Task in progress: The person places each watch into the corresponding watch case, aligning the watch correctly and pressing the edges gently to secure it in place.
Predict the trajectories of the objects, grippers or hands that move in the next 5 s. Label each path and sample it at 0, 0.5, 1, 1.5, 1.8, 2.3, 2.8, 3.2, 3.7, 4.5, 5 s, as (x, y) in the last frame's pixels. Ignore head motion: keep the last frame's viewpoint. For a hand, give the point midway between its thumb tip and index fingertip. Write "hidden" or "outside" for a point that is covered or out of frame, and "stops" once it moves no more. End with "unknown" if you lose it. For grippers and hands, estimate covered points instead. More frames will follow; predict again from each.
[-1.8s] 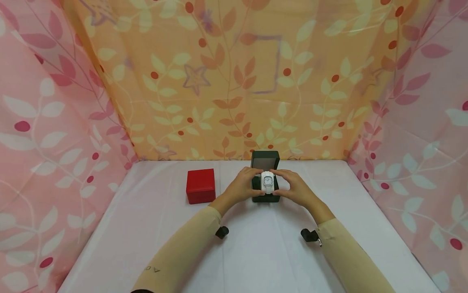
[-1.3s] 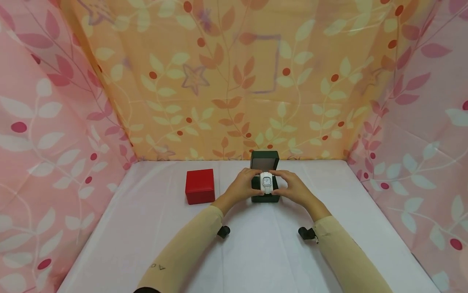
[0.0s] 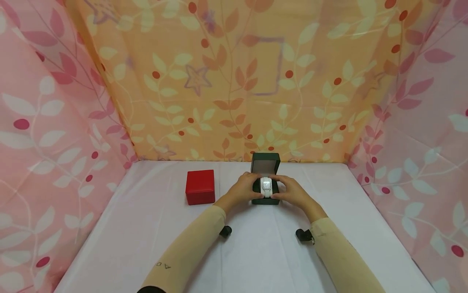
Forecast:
left hand: (262, 188) (263, 188) (263, 188) (263, 189) (263, 189) (262, 189) (263, 189) (263, 189) (258, 182) (250, 167) (253, 160)
right hand: (269, 187) (269, 188) (269, 187) (269, 188) (269, 188) (268, 188) (269, 188) (269, 188) (273, 184) (285, 173) (283, 164)

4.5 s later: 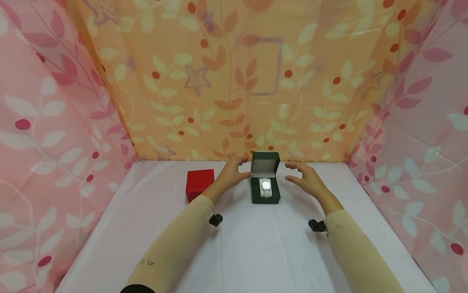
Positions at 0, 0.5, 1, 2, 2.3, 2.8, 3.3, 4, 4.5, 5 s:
right hand: (285, 173) (282, 163) (279, 158) (277, 161) (278, 162) (278, 164) (278, 167) (279, 171) (279, 173) (279, 175)

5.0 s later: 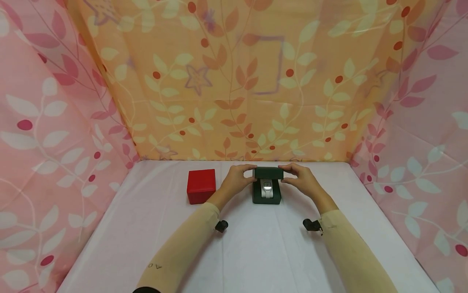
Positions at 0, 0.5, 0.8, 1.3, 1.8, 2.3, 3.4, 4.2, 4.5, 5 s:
left hand: (256, 173) (257, 175) (256, 176) (256, 177) (256, 178) (256, 180) (255, 181) (258, 183) stops
right hand: (280, 175) (280, 176) (280, 177) (280, 179) (282, 180) (281, 182) (281, 183) (280, 185) stops

